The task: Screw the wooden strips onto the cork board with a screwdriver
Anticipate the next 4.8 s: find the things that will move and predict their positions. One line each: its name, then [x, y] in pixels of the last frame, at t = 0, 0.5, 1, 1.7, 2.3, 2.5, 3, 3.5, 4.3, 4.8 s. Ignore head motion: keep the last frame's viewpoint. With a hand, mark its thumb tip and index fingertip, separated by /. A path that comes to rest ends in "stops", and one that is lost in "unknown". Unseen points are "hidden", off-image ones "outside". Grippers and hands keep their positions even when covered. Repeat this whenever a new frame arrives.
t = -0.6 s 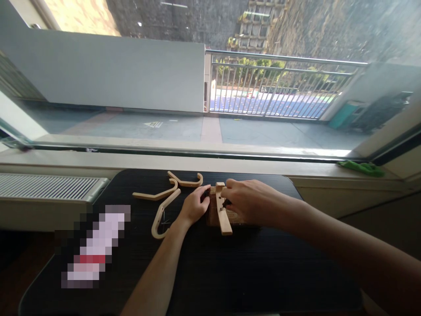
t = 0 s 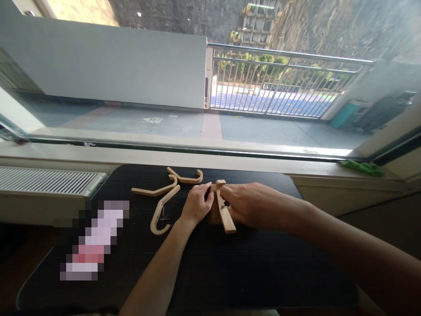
small black screwdriver: [227, 203] [227, 200] [227, 199] [228, 198] [227, 195] [227, 195] [226, 198] [226, 200] [226, 194] [227, 192]
right hand: [227, 209]/[224, 203] [236, 210]/[226, 200] [236, 199]/[227, 200] [232, 196]/[228, 197] [229, 198]/[227, 195] [229, 198]/[228, 194] [226, 201]/[223, 194] [235, 205]/[227, 198] [230, 198]/[227, 194] [226, 196]/[231, 197]

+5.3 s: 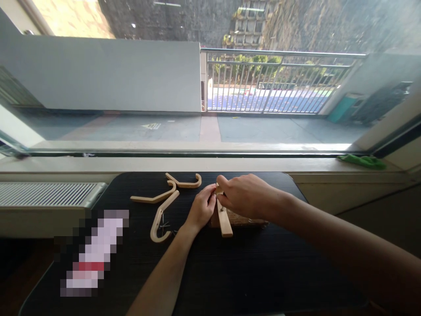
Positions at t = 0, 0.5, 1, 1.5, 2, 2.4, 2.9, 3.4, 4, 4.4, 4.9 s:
right hand: [220, 194]/[222, 191] [229, 197]/[227, 194] [234, 199]/[226, 198] [231, 200]/[227, 193] [232, 197]/[226, 195] [229, 199]/[229, 197] [224, 200]/[231, 202] [219, 200]/[217, 191] [229, 205]/[221, 202] [226, 204]/[222, 200] [224, 200]/[225, 197]

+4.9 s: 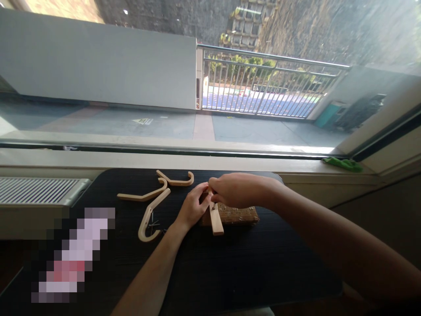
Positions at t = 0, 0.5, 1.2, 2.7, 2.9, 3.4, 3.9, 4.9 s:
right hand: [216, 198]/[217, 195] [211, 198]/[217, 198] [214, 196]/[215, 193] [210, 197]/[218, 197] [210, 196]/[219, 200] [206, 194]/[223, 200] [224, 193]/[219, 195] [227, 200]/[227, 210]

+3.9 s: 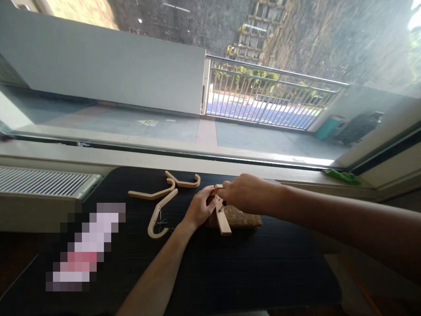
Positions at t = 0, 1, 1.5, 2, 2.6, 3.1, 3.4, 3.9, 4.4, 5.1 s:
right hand: [232, 196]/[227, 198] [234, 203]/[234, 212] [231, 205]/[233, 207] [230, 203]/[231, 205] [230, 206]/[219, 195] [231, 197]/[227, 200] [227, 198]/[221, 199] [229, 200]/[217, 199] [224, 203]/[214, 199] [231, 201]/[225, 202]

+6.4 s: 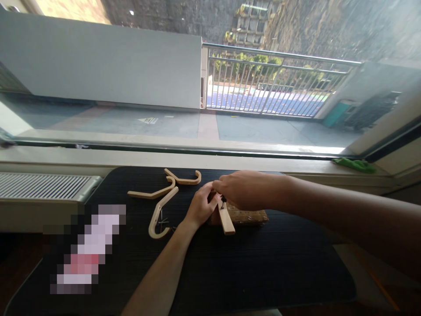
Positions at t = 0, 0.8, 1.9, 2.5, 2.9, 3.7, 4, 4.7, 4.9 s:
right hand: [230, 196]/[216, 197] [227, 199]/[217, 197] [234, 203]/[220, 198] [225, 201]/[222, 196] [221, 199]/[228, 199] [217, 195]/[226, 200] [215, 197]/[225, 197] [231, 202]/[228, 205] [224, 204]/[223, 203]

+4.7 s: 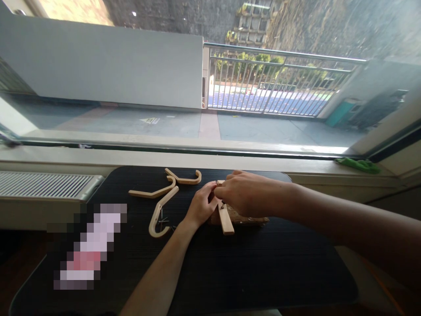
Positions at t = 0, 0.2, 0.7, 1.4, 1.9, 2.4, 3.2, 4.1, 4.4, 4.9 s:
curved wooden strip: [224, 212] [224, 212] [224, 212] [224, 212] [224, 212] [224, 212] [224, 213] [224, 213] [223, 213] [226, 223]
brown cork board: [239, 216] [239, 216] [239, 215] [239, 216] [239, 215] [239, 216] [239, 214] [238, 215] [238, 216] [241, 226]
left hand: [216, 196]/[222, 184] [217, 195]/[222, 184] [217, 195]/[221, 183] [218, 195]/[222, 184] [217, 195]/[221, 188] [217, 196]/[222, 185] [219, 195]/[221, 185] [217, 195]/[222, 185] [217, 195]/[222, 185] [218, 204]/[222, 194]
right hand: [231, 201]/[227, 205] [224, 203]/[223, 202] [223, 201]/[217, 201] [222, 197]/[221, 198] [224, 198]/[221, 192] [236, 201]/[225, 204] [228, 195]/[225, 196] [223, 200]/[232, 199] [221, 200]/[221, 194] [236, 206]/[226, 216]

